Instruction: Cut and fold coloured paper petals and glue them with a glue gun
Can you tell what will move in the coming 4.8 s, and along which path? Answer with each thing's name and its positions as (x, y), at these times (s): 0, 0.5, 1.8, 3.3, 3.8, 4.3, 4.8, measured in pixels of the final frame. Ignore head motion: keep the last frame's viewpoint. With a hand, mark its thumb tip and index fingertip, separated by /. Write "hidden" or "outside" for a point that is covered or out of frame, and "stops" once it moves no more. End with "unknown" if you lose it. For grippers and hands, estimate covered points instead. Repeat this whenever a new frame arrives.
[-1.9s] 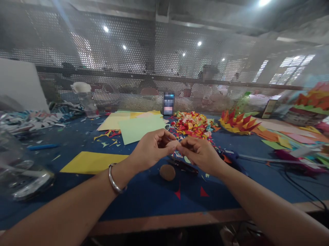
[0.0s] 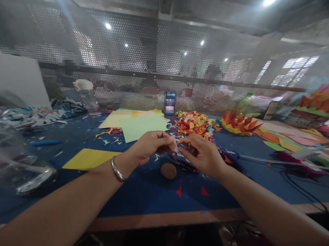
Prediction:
left hand: (177, 140)/(172, 144) (180, 144)/(177, 144) (176, 148)/(178, 150) (182, 148)/(178, 154) (182, 149)/(174, 156) (182, 149)/(179, 155) (181, 149)/(178, 155)

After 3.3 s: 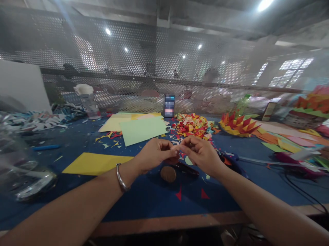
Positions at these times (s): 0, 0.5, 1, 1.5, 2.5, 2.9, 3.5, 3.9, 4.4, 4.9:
left hand: (181, 151)/(178, 157) (182, 152)/(174, 159) (181, 151)/(178, 158) (181, 152)/(178, 158) (179, 149)/(177, 150) (178, 143)/(177, 147) (180, 143)/(179, 145) (181, 143)/(181, 146) (182, 147)/(182, 149) (183, 150)/(180, 150)

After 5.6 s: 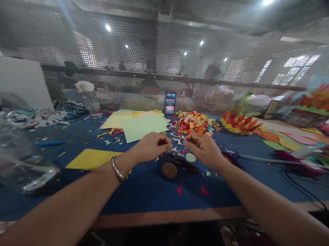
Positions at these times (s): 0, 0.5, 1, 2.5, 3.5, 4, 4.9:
left hand: (174, 148)/(170, 152) (162, 158)/(161, 159) (164, 154)/(164, 153) (169, 144)/(171, 145) (177, 148)/(171, 154) (181, 156)/(178, 159) (179, 156)/(182, 155)
right hand: (183, 143)/(186, 148) (182, 150)/(184, 153) (187, 152)/(186, 154) (192, 154)/(192, 154) (191, 155)/(192, 155) (190, 157)/(192, 158) (190, 155)/(192, 155)

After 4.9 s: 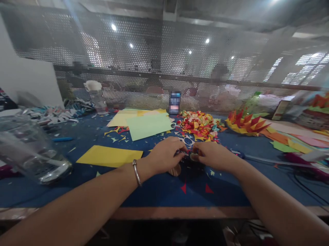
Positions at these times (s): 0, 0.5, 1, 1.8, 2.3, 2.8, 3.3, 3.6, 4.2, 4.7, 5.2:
small light green paper circle: (194, 157) (196, 158) (194, 151) (183, 141) (185, 141) (186, 141) (185, 140) (185, 142) (185, 142) (188, 143) (186, 145)
left hand: (183, 154)/(186, 153) (197, 159)/(191, 153) (192, 151)/(195, 148) (182, 141)/(183, 140) (190, 146)/(188, 142) (187, 144)/(186, 144) (186, 142)/(186, 144) (185, 146)/(185, 147) (181, 144)/(182, 141) (186, 145)/(188, 144) (185, 148)/(187, 146)
right hand: (195, 154)/(196, 154) (196, 138)/(197, 141) (198, 135)/(198, 138) (188, 145)/(186, 145) (191, 142)/(191, 145) (189, 142)/(190, 145) (188, 142)/(189, 144) (187, 144)/(189, 147) (188, 144)/(191, 147) (188, 147)/(191, 150) (190, 146)/(191, 149)

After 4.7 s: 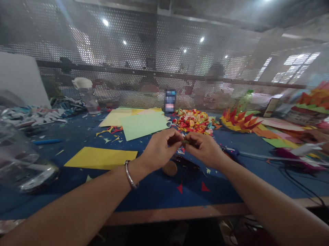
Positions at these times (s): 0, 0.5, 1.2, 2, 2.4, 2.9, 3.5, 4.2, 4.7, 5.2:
small light green paper circle: (184, 142) (181, 144) (181, 145) (177, 142) (176, 142) (179, 140) (183, 139) stops
left hand: (182, 144)/(183, 143) (181, 147)/(183, 145) (179, 150)/(179, 150) (180, 140)/(177, 141) (182, 140)/(177, 141) (181, 140)/(177, 138) (187, 143)/(182, 138) (186, 142)/(182, 139) stops
right hand: (184, 145)/(187, 148) (185, 145)/(187, 148) (184, 149)/(185, 151) (183, 147)/(180, 144) (183, 147)/(181, 144) (183, 145)/(182, 146) (185, 141)/(186, 143) (185, 141)/(186, 143) stops

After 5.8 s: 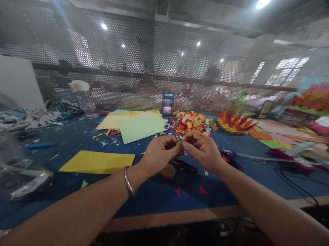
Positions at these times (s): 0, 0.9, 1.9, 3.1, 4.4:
left hand: (186, 147)/(183, 149) (185, 149)/(183, 152) (179, 139)/(179, 136) (158, 153)/(157, 151) (172, 146)/(174, 145)

